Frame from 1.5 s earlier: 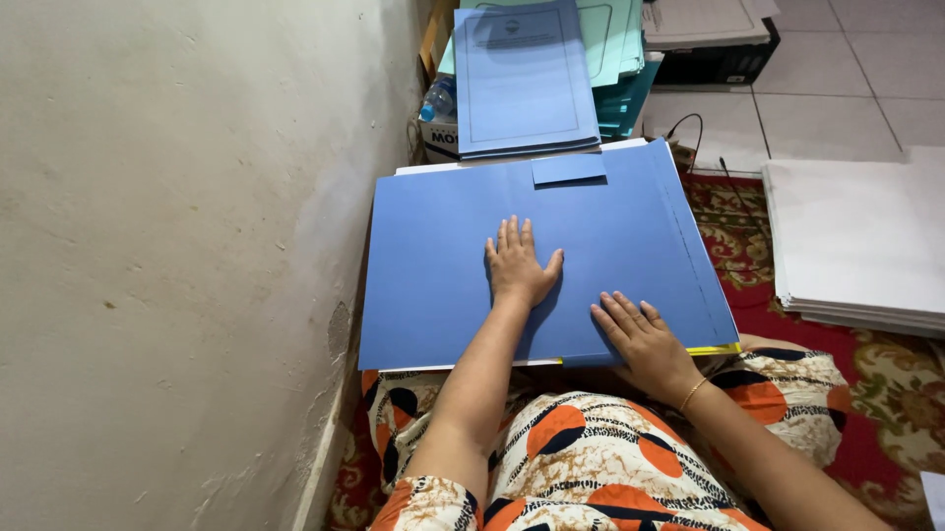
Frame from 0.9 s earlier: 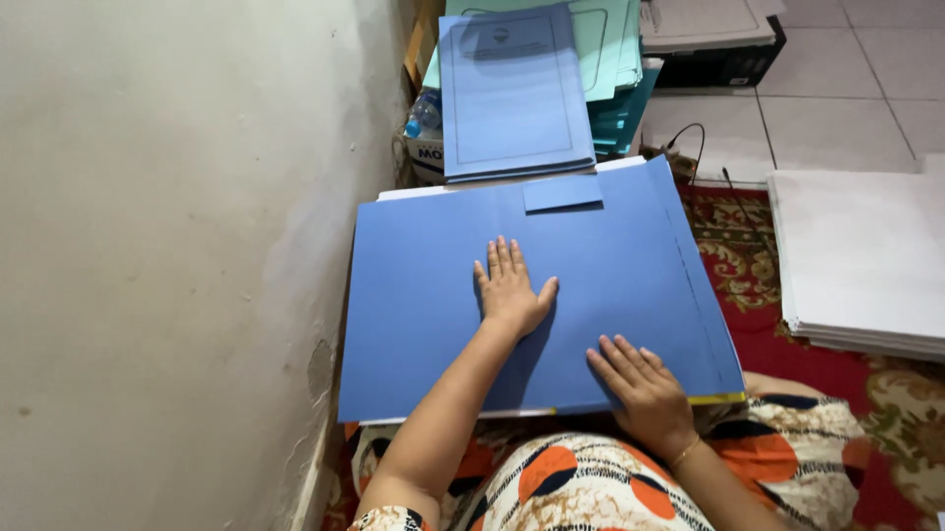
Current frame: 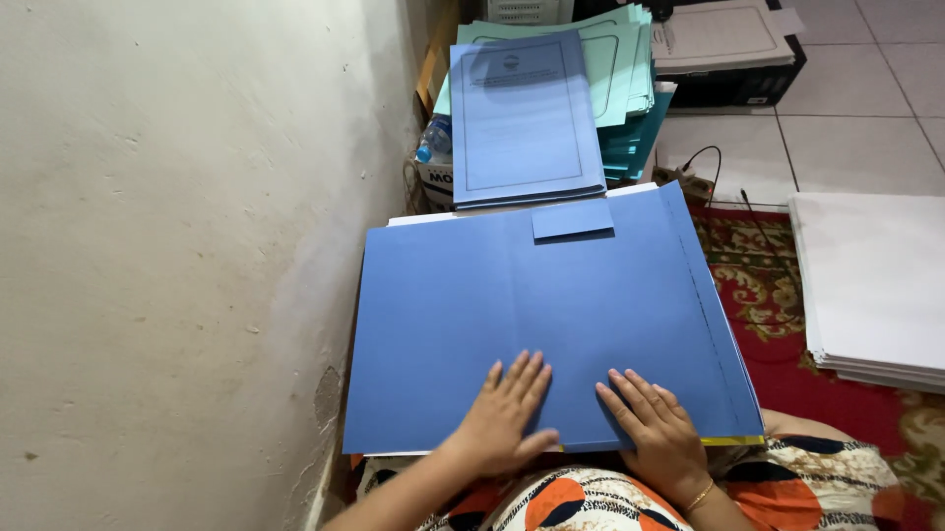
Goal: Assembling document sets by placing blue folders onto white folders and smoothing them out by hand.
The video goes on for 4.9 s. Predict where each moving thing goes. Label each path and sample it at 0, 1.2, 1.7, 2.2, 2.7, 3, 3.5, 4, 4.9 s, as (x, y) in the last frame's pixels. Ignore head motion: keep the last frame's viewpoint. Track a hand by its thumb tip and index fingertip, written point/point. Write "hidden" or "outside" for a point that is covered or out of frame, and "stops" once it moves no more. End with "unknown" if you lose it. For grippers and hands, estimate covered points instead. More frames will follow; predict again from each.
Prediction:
left hand: (559, 433)/(550, 367) (594, 222)/(544, 186) (596, 228)/(552, 192) (563, 217)/(523, 217) (570, 211)/(522, 197) (590, 238)/(547, 209) (653, 254)/(632, 207) (653, 259)/(612, 212) (572, 426)/(535, 365)

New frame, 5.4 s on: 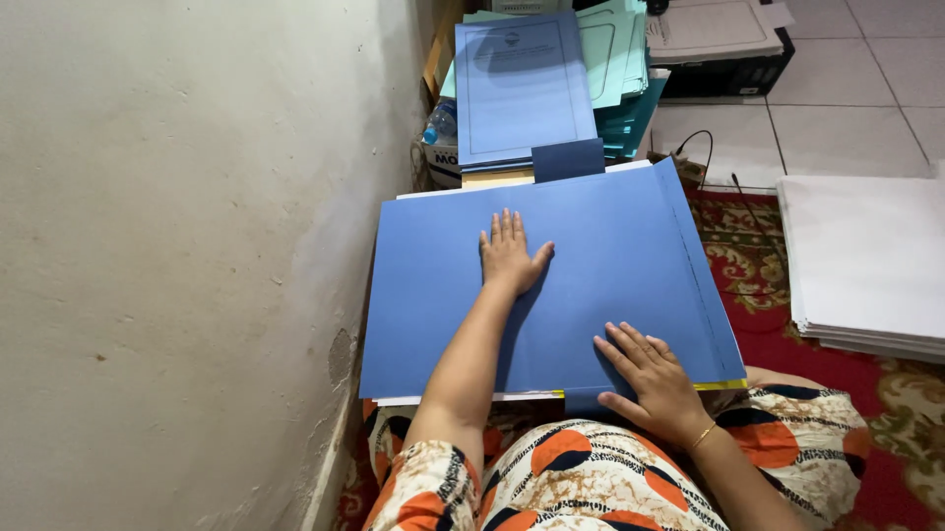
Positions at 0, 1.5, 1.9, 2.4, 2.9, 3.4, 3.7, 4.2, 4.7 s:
left hand: (551, 243)/(514, 213) (628, 217)/(597, 174) (600, 198)/(545, 185) (591, 213)/(565, 177) (559, 297)/(523, 259) (562, 286)/(528, 246) (555, 254)/(520, 223) (554, 342)/(513, 296) (621, 205)/(571, 181)
right hand: (598, 395)/(596, 339) (607, 398)/(599, 339) (609, 396)/(599, 338) (606, 395)/(596, 338) (601, 394)/(596, 340) (597, 394)/(594, 341) (600, 397)/(595, 343) (600, 393)/(595, 340) (629, 381)/(598, 347)

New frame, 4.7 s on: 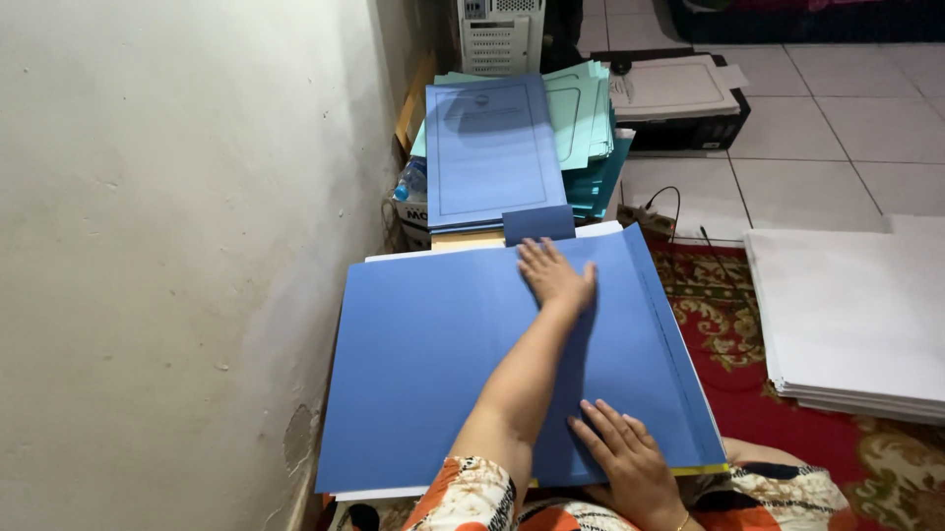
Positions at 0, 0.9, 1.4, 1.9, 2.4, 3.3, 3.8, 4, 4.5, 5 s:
left hand: (592, 263)/(541, 239) (618, 293)/(596, 251) (577, 267)/(525, 240) (522, 276)/(485, 246) (519, 441)/(489, 387) (448, 421)/(411, 388) (518, 441)/(497, 391) (462, 427)/(428, 388) (539, 475)/(501, 397) (538, 484)/(501, 396)
right hand: (605, 456)/(572, 420) (576, 467)/(572, 412) (578, 468)/(570, 414) (581, 474)/(567, 415) (586, 425)/(586, 385) (584, 404)/(594, 367) (524, 424)/(520, 382) (579, 405)/(587, 368) (536, 430)/(544, 381) (536, 455)/(535, 398)

